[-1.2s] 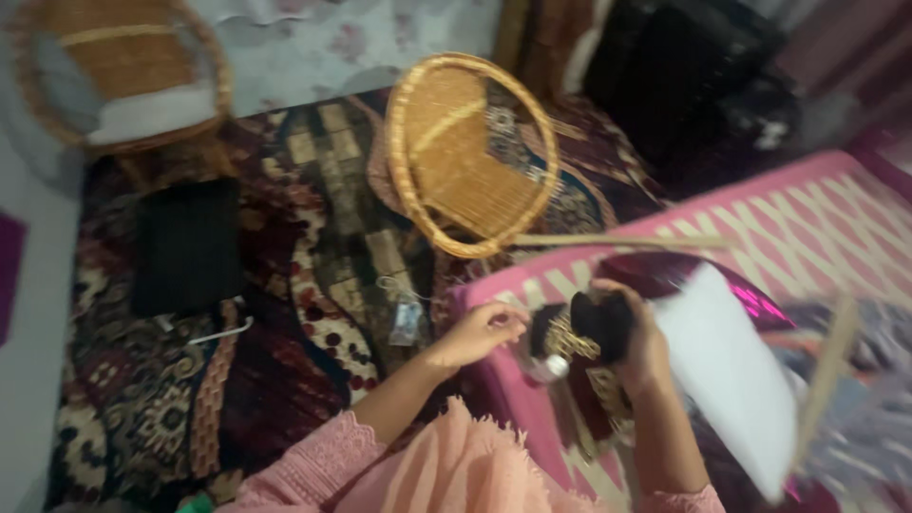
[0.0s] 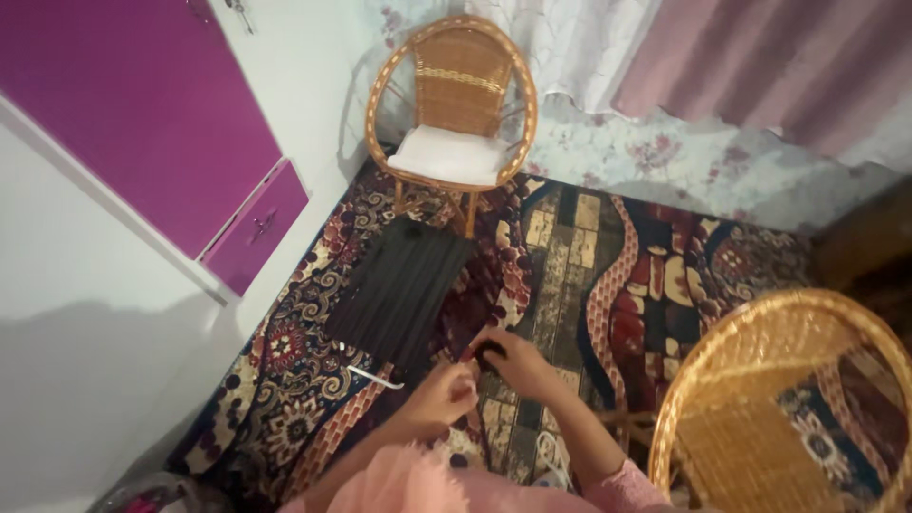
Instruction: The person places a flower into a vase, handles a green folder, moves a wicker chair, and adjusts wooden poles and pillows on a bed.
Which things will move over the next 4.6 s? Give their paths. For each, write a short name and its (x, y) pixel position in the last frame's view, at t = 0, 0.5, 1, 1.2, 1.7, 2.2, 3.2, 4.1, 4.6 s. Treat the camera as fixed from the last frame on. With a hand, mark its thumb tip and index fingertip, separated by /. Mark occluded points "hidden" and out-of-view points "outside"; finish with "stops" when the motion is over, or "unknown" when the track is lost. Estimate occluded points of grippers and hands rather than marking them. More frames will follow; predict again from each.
white foam sheet: (449, 154) (449, 154) (449, 154) (449, 154) (445, 155) (421, 151) (390, 474) outside hidden
small black plastic piece: (487, 355) (486, 226) (491, 174) (484, 173) hidden hidden hidden hidden hidden
left hand: (470, 394)/(467, 377) (478, 255)/(460, 225) (486, 178)/(479, 166) (478, 182)/(468, 170) (472, 211)/(458, 204) (435, 220)/(423, 233) (480, 446)/(466, 487) outside outside
right hand: (486, 356)/(477, 346) (493, 204)/(487, 198) (513, 176)/(514, 177) (506, 192)/(502, 189) (488, 190)/(486, 187) (439, 198)/(432, 197) (449, 438)/(419, 476) outside outside

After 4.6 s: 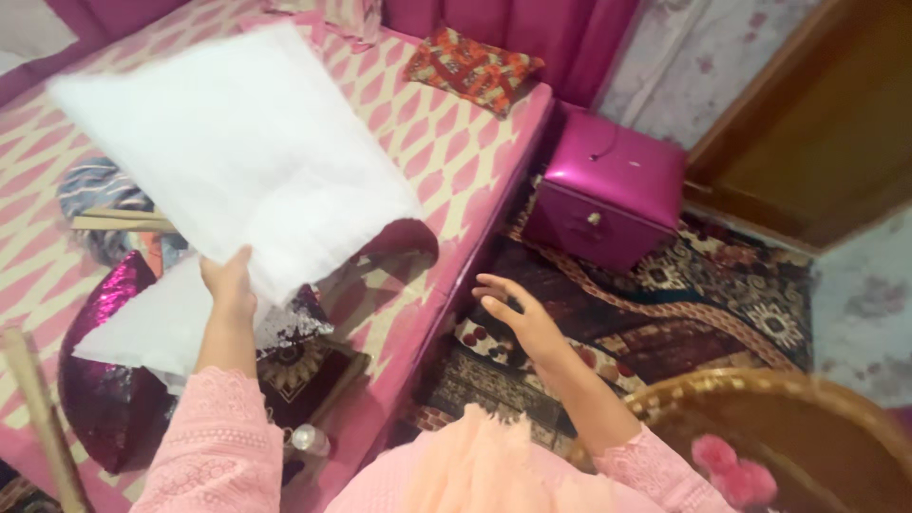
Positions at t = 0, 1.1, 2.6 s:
white foam sheet: (245, 157) (208, 310) hidden
left hand: (248, 250)/(215, 242) outside outside
right hand: (484, 308)/(478, 283) outside outside

